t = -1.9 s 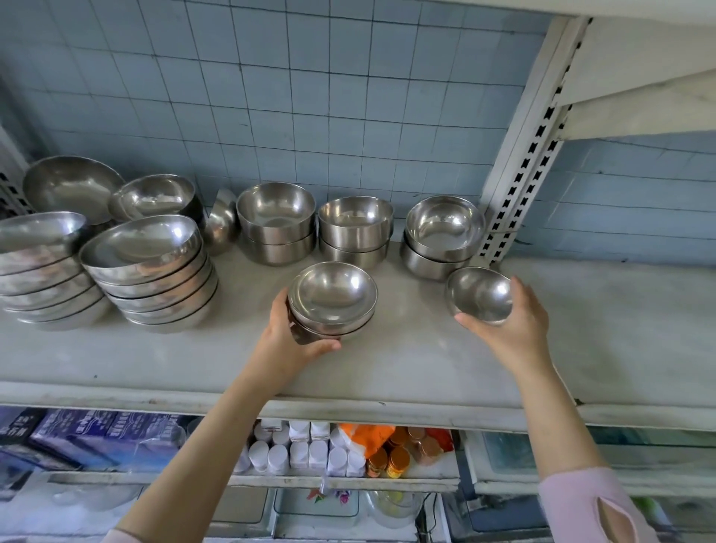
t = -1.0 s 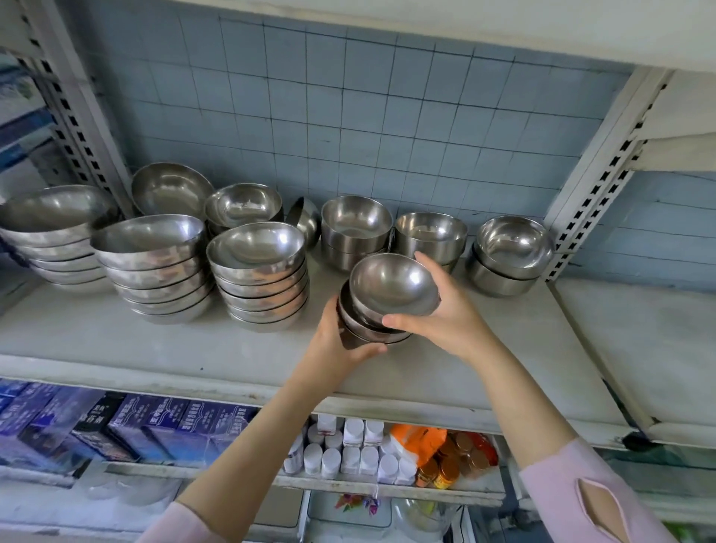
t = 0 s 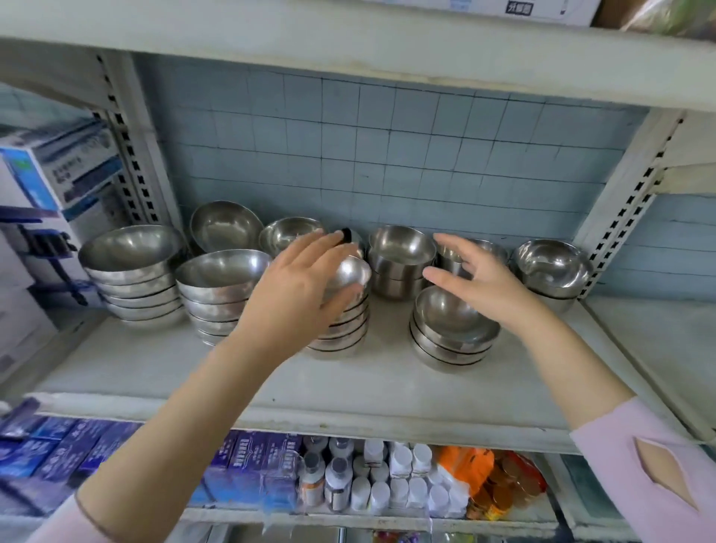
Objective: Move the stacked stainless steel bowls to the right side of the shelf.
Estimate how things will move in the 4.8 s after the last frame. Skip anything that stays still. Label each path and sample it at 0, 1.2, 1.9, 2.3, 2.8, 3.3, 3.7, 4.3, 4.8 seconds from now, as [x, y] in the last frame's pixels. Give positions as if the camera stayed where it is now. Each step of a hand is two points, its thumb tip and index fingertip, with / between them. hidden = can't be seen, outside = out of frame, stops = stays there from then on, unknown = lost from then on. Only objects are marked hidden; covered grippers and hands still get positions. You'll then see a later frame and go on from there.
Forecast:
stack of shallow steel bowls: [450, 349] [450, 349] [450, 349] [450, 349] [450, 349] [446, 351] [415, 353] [413, 359] [413, 359]
shallow steel bowl: [455, 320] [455, 320] [455, 320] [455, 320] [455, 320] [456, 337] [420, 339] [418, 348] [418, 348]
shallow steel bowl: [351, 240] [349, 248] [389, 211] [461, 281] [459, 304] [459, 302] [426, 305] stops
left hand: [358, 283]/[350, 246] [367, 292]/[325, 245] [375, 275]/[343, 218] [460, 310]/[407, 248] [459, 329]/[414, 280] [462, 360]/[421, 304] [437, 362]/[382, 310] [489, 382]/[479, 349] [557, 325]/[503, 290]
right hand: [426, 270]/[429, 232] [335, 229]/[349, 235] [411, 182]/[414, 197] [501, 256]/[491, 262] [497, 296]/[487, 300] [479, 335]/[485, 276] [448, 341]/[455, 287] [577, 334]/[564, 318] [567, 294]/[590, 257]

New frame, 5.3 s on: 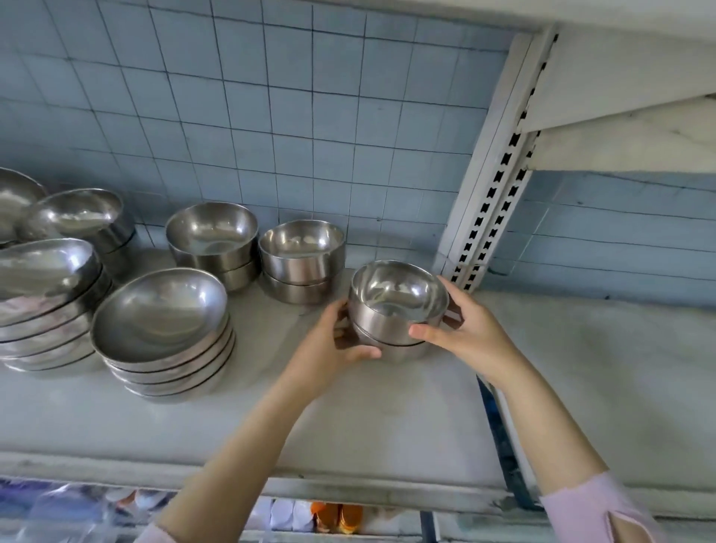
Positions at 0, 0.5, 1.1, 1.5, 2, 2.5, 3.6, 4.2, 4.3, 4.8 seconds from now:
pair of deep steel bowls: [396, 310] [407, 337] [408, 339] [409, 342] [416, 353] [415, 353] [407, 389] [407, 381] stops
deep steel bowl: [301, 250] [301, 250] [301, 250] [301, 250] [300, 247] [320, 239] [425, 325] [428, 325] stops
deep steel bowl: [301, 288] [301, 288] [301, 288] [301, 288] [301, 288] [301, 288] [301, 288] [301, 288] [302, 266] [308, 262]
left hand: [381, 356]/[357, 301] [381, 388]/[356, 329] [385, 392]/[362, 331] [327, 316]/[265, 285] [324, 274]/[253, 244] [336, 271]/[300, 236] [402, 375]/[385, 289] [339, 297]/[262, 250] [333, 294]/[255, 260] [326, 281]/[263, 259]
right hand: [406, 335]/[422, 273] [424, 377]/[444, 277] [414, 385]/[445, 278] [384, 404]/[438, 329] [395, 414]/[440, 345] [396, 414]/[441, 347] [425, 383]/[469, 325] [398, 408]/[461, 332] [399, 408]/[460, 333] [400, 409]/[443, 347]

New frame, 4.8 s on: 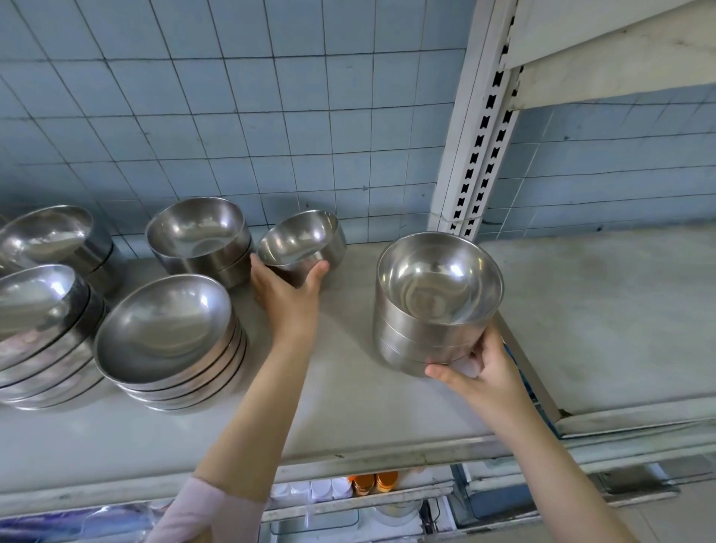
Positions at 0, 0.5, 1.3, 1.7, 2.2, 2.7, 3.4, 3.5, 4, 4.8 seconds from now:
pair of deep steel bowls: [426, 346] [421, 350] [404, 337] [344, 302] [333, 297] [333, 299] [347, 283] [358, 275] [388, 252] [387, 245]
deep steel bowl: [439, 290] [439, 303] [411, 310] [342, 276] [333, 273] [331, 272] [347, 256] [360, 246] [391, 225] [391, 218]
deep steel bowl: [302, 245] [451, 223] [441, 258] [336, 223] [324, 219] [325, 226] [345, 230] [359, 220] [394, 201] [392, 195]
deep steel bowl: [197, 233] [197, 233] [197, 233] [197, 233] [197, 232] [295, 149] [355, 176] [368, 168] [397, 150] [394, 149]
left hand: [325, 262]/[255, 250] [414, 275]/[345, 202] [404, 299]/[363, 208] [244, 222]/[208, 160] [229, 245]/[187, 185] [319, 154]/[298, 81] [375, 198]/[354, 118] [396, 190]/[367, 109] [447, 161]/[387, 116] [103, 228]/[57, 188]
right hand: [423, 375]/[453, 307] [424, 373]/[457, 295] [403, 359]/[442, 279] [324, 324]/[367, 263] [310, 317]/[366, 256] [308, 316]/[372, 255] [335, 298]/[378, 245] [352, 289]/[387, 238] [395, 269]/[408, 223] [248, 227]/[255, 233]

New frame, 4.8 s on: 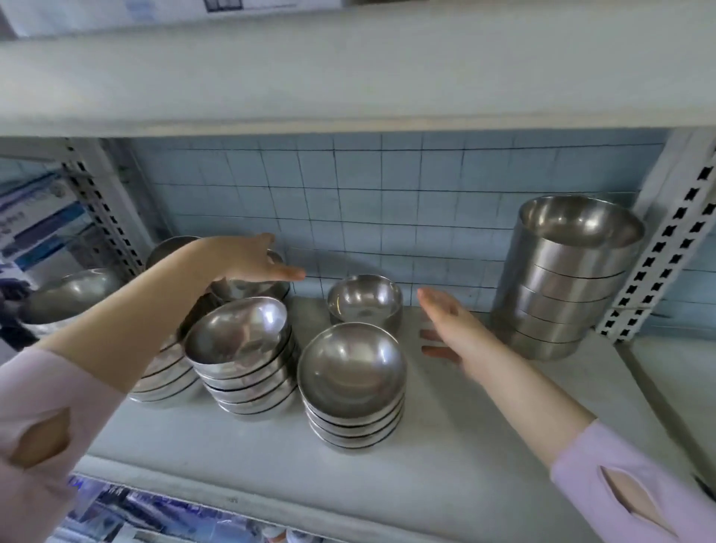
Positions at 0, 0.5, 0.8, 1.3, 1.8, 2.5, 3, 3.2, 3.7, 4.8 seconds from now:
deep steel bowl: [365, 303] [365, 306] [379, 288] [491, 344] [589, 461] [568, 469] stops
deep steel bowl: [248, 282] [250, 275] [254, 252] [384, 262] [588, 407] [605, 419] [585, 442] stops
deep steel bowl: [258, 295] [258, 295] [258, 295] [258, 295] [258, 295] [258, 295] [258, 295] [258, 295] [258, 295] [269, 269]
left hand: [312, 275]/[274, 237] [283, 293]/[265, 250] [290, 264]/[272, 229] [427, 290]/[406, 209] [646, 470]/[602, 338] [651, 479]/[618, 346] [483, 344]/[452, 276] [326, 292]/[309, 238] [181, 259]/[171, 224] [192, 258]/[191, 235]
right hand: [415, 288]/[415, 293] [388, 293]/[400, 288] [405, 280]/[406, 280] [536, 334]/[526, 328] [616, 476]/[614, 402] [592, 494]/[613, 412] [620, 387]/[613, 307] [447, 312]/[448, 259] [242, 255]/[284, 251] [283, 249]/[285, 261]

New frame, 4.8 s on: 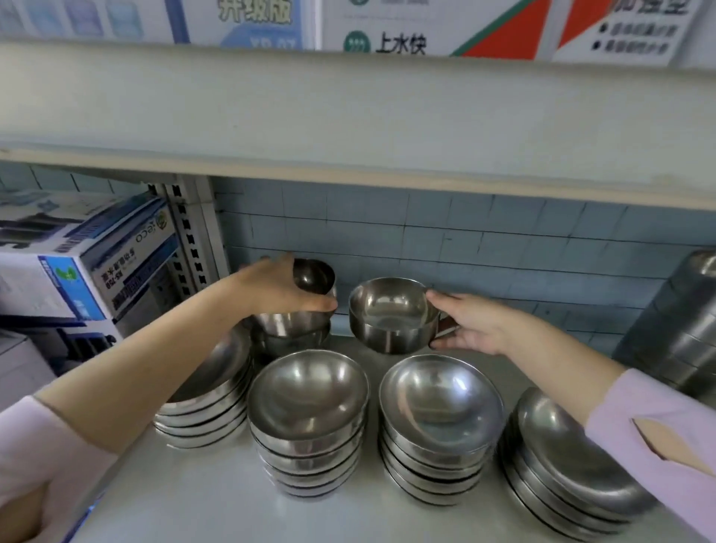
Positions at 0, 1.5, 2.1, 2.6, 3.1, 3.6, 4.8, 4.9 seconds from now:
deep steel bowl: [393, 315] outside outside outside stops
deep steel bowl: [293, 296] outside outside outside stops
deep steel bowl: [293, 339] [293, 339] [293, 339] [293, 339] [293, 339] [293, 339] [327, 273] [358, 278]
left hand: [339, 307]/[311, 276] outside outside outside [435, 421]/[334, 293] [221, 413]/[183, 311] [258, 363]/[205, 272] [323, 356]/[270, 259]
right hand: [424, 295]/[417, 307] outside outside outside [580, 345]/[531, 286] [303, 306]/[328, 309] [364, 263]/[358, 268] [401, 265]/[392, 273]

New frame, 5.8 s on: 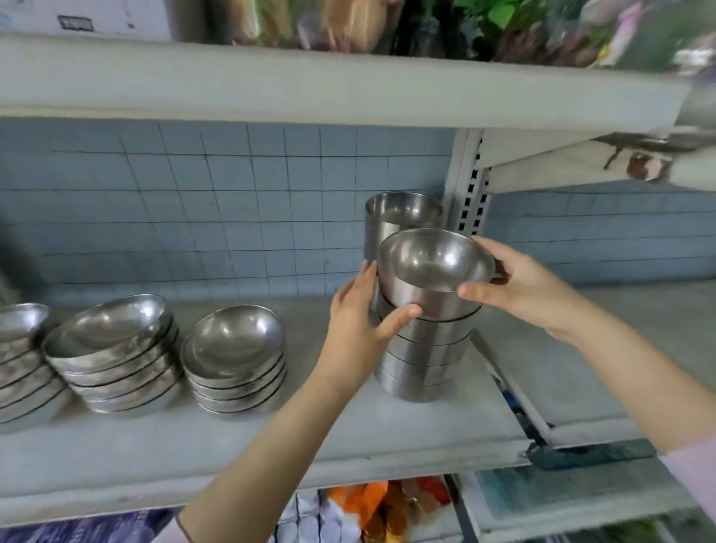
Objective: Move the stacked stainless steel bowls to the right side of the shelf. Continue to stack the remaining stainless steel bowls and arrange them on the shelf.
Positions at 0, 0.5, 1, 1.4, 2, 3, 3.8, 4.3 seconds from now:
deep steel bowl: [413, 386] [413, 386] [413, 389] [418, 395] [598, 392] [584, 357] [535, 308] [546, 299]
deep steel bowl: [417, 371] [417, 371] [416, 373] [422, 379] [604, 377] [585, 343] [533, 292] [546, 284]
deep steel bowl: [422, 352] [422, 352] [419, 353] [427, 361] [614, 359] [589, 324] [534, 274] [543, 269]
deep steel bowl: [426, 327] [426, 327] [421, 327] [430, 335] [626, 334] [594, 300] [535, 252] [544, 251]
deep steel bowl: [434, 272] [434, 276] [432, 276] [444, 282] [627, 276] [593, 258] [535, 223] [546, 221]
left hand: [428, 305]/[388, 257] [421, 353]/[390, 306] [385, 292]/[388, 303] [407, 302]/[392, 309] [618, 299]/[566, 312] [593, 362]/[532, 310] [540, 308]/[491, 275] [540, 307]/[484, 270]
right hand: [449, 295]/[452, 243] [460, 295]/[459, 236] [480, 294]/[449, 294] [493, 305]/[459, 305] [686, 288]/[619, 296] [625, 308]/[610, 255] [552, 261]/[549, 225] [566, 261]/[585, 238]

